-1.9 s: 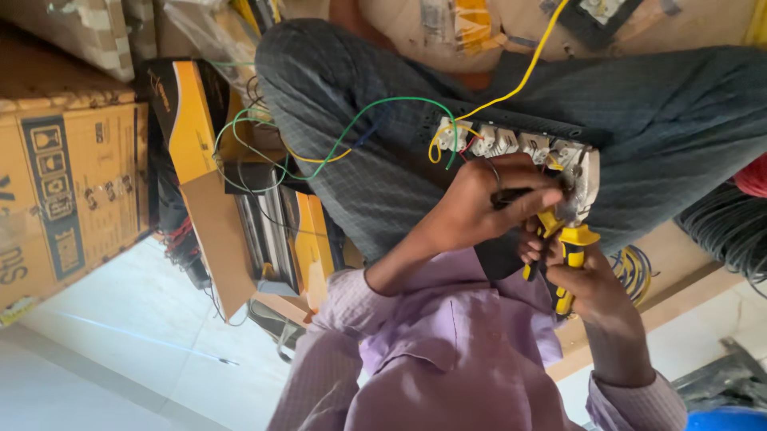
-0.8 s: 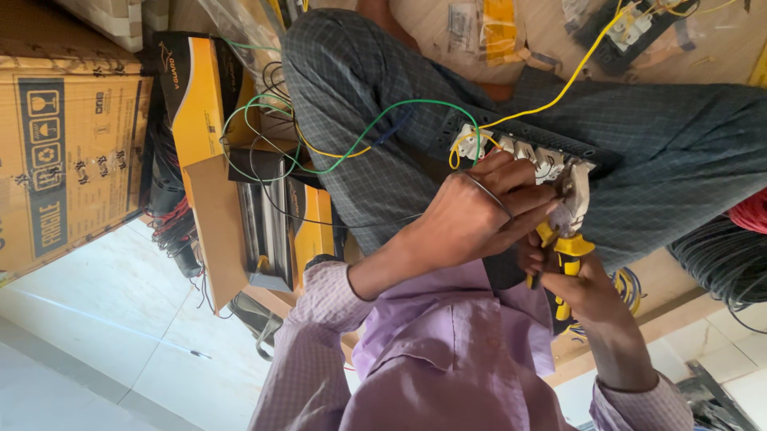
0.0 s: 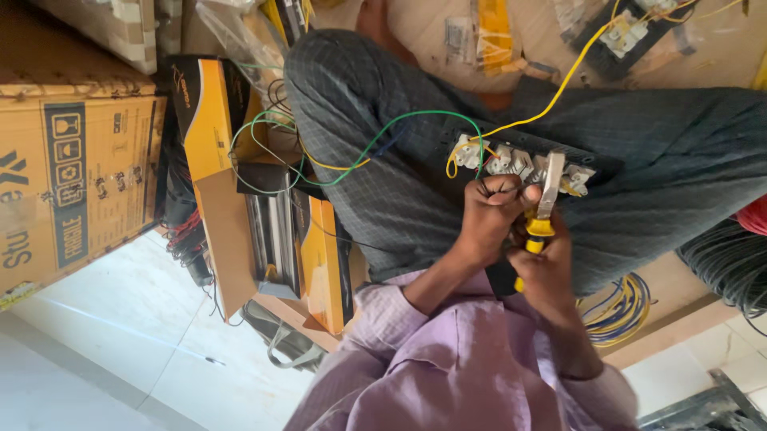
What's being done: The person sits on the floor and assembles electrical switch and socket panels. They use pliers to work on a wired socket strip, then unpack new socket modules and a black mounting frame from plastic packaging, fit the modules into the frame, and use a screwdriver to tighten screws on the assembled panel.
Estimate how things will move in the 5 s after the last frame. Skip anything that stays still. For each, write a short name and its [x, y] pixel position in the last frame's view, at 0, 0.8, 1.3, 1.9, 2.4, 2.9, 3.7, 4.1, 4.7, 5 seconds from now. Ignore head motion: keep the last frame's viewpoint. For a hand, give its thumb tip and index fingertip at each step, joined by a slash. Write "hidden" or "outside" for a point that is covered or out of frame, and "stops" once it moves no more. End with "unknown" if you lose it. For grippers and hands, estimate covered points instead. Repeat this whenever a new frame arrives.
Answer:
yellow and black pliers: [542, 218] [716, 245] [672, 210] stops
thin black wire: [318, 227] [328, 258] [339, 250] [353, 240] [349, 246] [349, 251] [346, 257] [345, 257] [348, 242] [427, 212]
left hand: [539, 193]/[493, 211] [607, 199]/[561, 225] [626, 228]/[613, 241] [600, 226]/[617, 218] [591, 234]/[604, 229] [585, 228]/[587, 219] [543, 225]/[536, 225] [551, 235]/[547, 226] [522, 321]/[528, 296] [506, 250]/[468, 199]
right hand: [512, 248]/[522, 216] [683, 268]/[764, 251] [640, 241]/[666, 227] [633, 251]/[629, 237] [610, 247]/[590, 259] [597, 238]/[601, 233] [564, 239]/[579, 229] [561, 239]/[566, 244] [590, 221]/[584, 229] [597, 211]/[599, 214]

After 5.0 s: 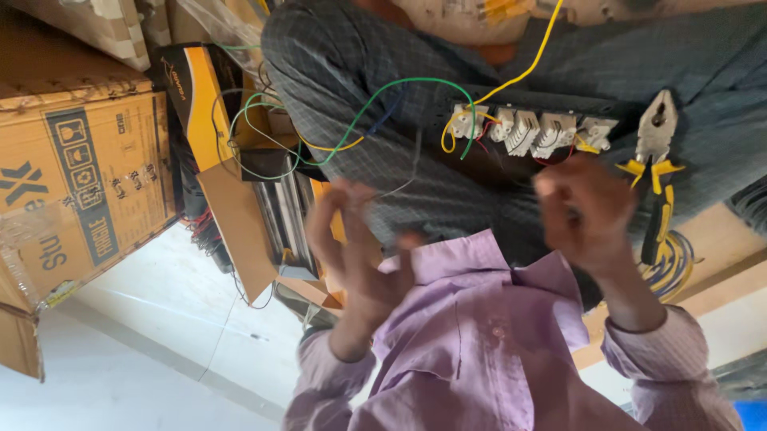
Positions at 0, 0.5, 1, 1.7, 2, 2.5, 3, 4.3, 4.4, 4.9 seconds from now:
yellow and black pliers: [651, 162] [651, 162] [651, 162] [651, 162] [701, 214] [665, 239] [619, 270] stops
thin black wire: [383, 194] [304, 232] [303, 222] [312, 230] [311, 229] [306, 226] [293, 227] [298, 228] stops
left hand: [437, 227]/[396, 183] [491, 211]/[493, 202] [477, 203]/[494, 180] [484, 199]/[484, 192] [490, 190]/[490, 181] [463, 184]/[470, 169] [464, 187]/[465, 174] [459, 177]/[462, 163] [460, 169]/[463, 154] [463, 158]/[476, 131]
right hand: [542, 180]/[545, 183] [513, 211]/[518, 213] [514, 198]/[512, 196] [580, 186]/[636, 169] [649, 240]/[700, 233] [660, 238]/[703, 240] [488, 178]/[488, 168] [559, 199]/[560, 194] [571, 208]/[574, 201] [549, 182]/[576, 177]

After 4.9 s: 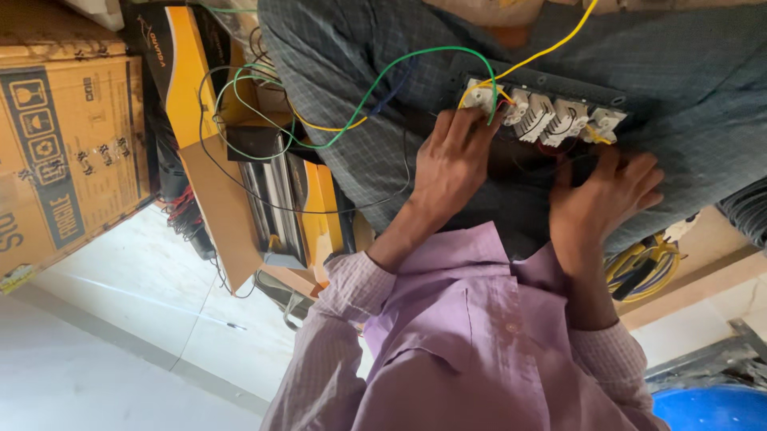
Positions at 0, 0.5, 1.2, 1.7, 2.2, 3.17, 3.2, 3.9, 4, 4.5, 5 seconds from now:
wired switch and socket panel: [544, 113] [544, 113] [544, 113] [544, 113] [545, 105] [551, 99] [552, 99] [557, 86] [556, 83] [534, 79] [514, 76]
thin black wire: [309, 212] [304, 207] [314, 204] [313, 203] [311, 205] [322, 204] [322, 204] [316, 203] [312, 202] [300, 197] [293, 197]
green screwdriver: hidden hidden [690, 222] [585, 162] [555, 153] [558, 140] [560, 140] [542, 115] [535, 113] [503, 116] [481, 106]
left hand: [483, 139]/[502, 110] [475, 144]/[492, 113] [486, 138]/[500, 109] [484, 139]/[502, 102] [482, 138]/[493, 103] [499, 126]/[513, 90] [500, 126]/[515, 89] [506, 110]/[514, 76] [503, 109]/[508, 74] [471, 109]/[476, 67] [441, 114]/[447, 71]
right hand: [563, 169]/[592, 164] [580, 160]/[591, 164] [729, 177]/[751, 154] [575, 168]/[590, 159] [550, 155]/[561, 157] [562, 148]/[568, 144] [562, 148]/[568, 144] [552, 132]/[554, 126] [545, 131]/[549, 128] [489, 119]/[517, 122] [488, 111]/[510, 115]

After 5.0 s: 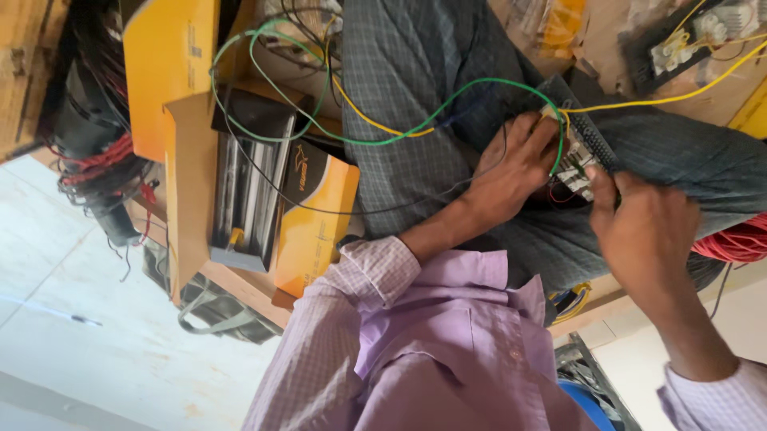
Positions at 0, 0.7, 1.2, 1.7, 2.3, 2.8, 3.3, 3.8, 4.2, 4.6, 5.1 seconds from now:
wired switch and socket panel: [575, 144] [574, 147] [573, 146] [572, 147] [571, 151] [565, 149] [564, 152] [560, 144] stops
green screwdriver: [584, 174] [577, 174] [586, 185] [581, 175] [588, 194] [571, 180] [569, 179] [573, 178] [576, 176] [580, 175] [580, 164]
left hand: [542, 170]/[564, 135] [540, 171]/[556, 142] [540, 173]/[562, 142] [541, 173]/[557, 145] [539, 177]/[558, 149] [533, 189]/[545, 153] [527, 182]/[539, 154] [521, 174]/[537, 130] [520, 156]/[546, 126] [516, 155]/[550, 119] [534, 141]/[546, 100]
right hand: [592, 181]/[613, 191] [588, 185]/[613, 195] [580, 195]/[601, 183] [583, 184]/[609, 197] [578, 196]/[601, 185] [571, 214]/[585, 203] [569, 188]/[575, 190] [589, 209]/[590, 199] [591, 214]/[588, 174] [585, 183]/[592, 176] [597, 201]/[592, 166]

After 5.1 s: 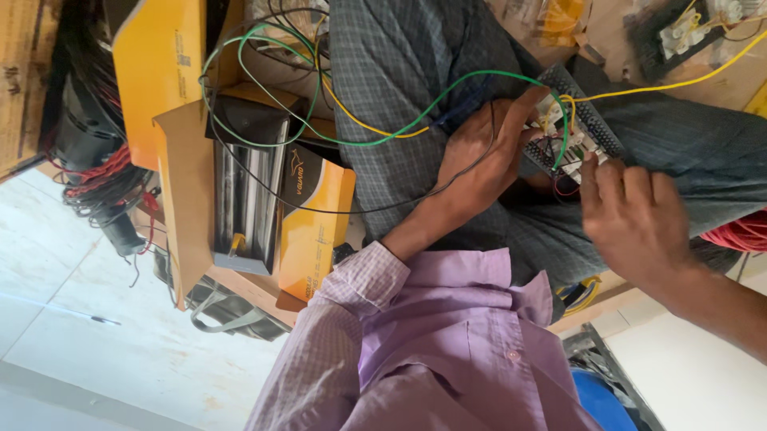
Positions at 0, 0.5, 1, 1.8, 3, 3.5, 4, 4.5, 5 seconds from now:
yellow and black pliers: hidden hidden hidden [671, 307] [671, 307] [671, 307] [671, 307] [665, 334] [637, 313]
wired switch and socket panel: [566, 132] [563, 137] [564, 175] stops
thin black wire: [336, 212] [340, 220] [367, 234] [412, 256] [495, 267] [539, 282] [517, 284] [543, 293] [529, 292]
green screwdriver: [584, 153] [584, 160] [621, 204] [669, 266] [666, 224] [730, 281] [622, 292] [654, 271] [654, 271]
left hand: [533, 132]/[542, 88] [508, 149]/[539, 106] [504, 236]/[504, 218] [610, 309]/[603, 298] [655, 231]/[666, 219] [668, 263]/[681, 260] [657, 264]/[666, 261] [684, 257]/[691, 259] [688, 263]/[705, 256]
right hand: [604, 192]/[597, 155] [593, 193]/[597, 181] [627, 218]/[635, 208] [651, 280]/[640, 272] [647, 225]/[645, 221] [712, 279]/[726, 271] [587, 297]/[611, 309] [630, 336]/[629, 325] [582, 366]/[566, 312]

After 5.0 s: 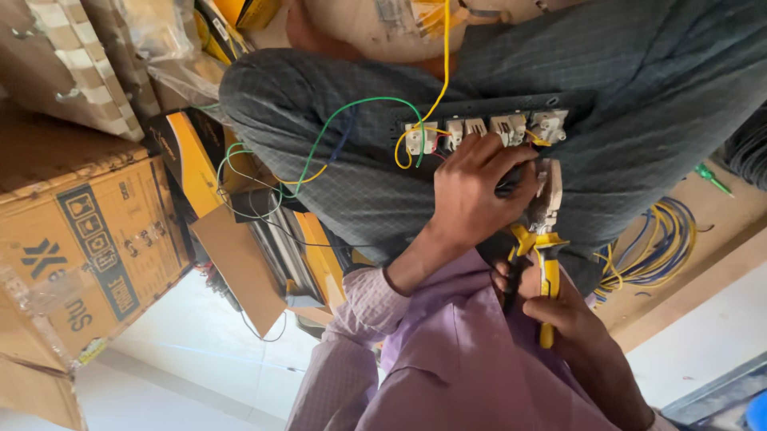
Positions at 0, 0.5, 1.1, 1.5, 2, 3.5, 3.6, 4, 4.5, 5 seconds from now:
yellow and black pliers: [539, 237] [538, 222] [537, 218] [536, 215] [535, 211] [650, 213] [654, 206] [652, 205] hidden hidden
wired switch and socket panel: [483, 126] [483, 126] [483, 126] [483, 126] [483, 126] [491, 131] [490, 136] [525, 67] outside outside
thin black wire: [321, 247] [314, 244] [310, 242] [307, 238] [308, 239] hidden hidden hidden hidden hidden
left hand: [528, 167]/[528, 154] [519, 176]/[520, 164] [516, 177]/[516, 166] [515, 174]/[516, 161] [515, 174]/[517, 163] [461, 123]/[452, 114] [470, 135]/[460, 125] [479, 69]/[480, 52] outside outside
right hand: [527, 311]/[513, 259] [531, 296]/[511, 236] [530, 292]/[521, 240] [529, 289]/[519, 234] [527, 281]/[515, 232] [607, 234]/[661, 223] [608, 236]/[663, 219] [603, 238]/[659, 223] [576, 235]/[634, 209] [710, 151]/[723, 136]

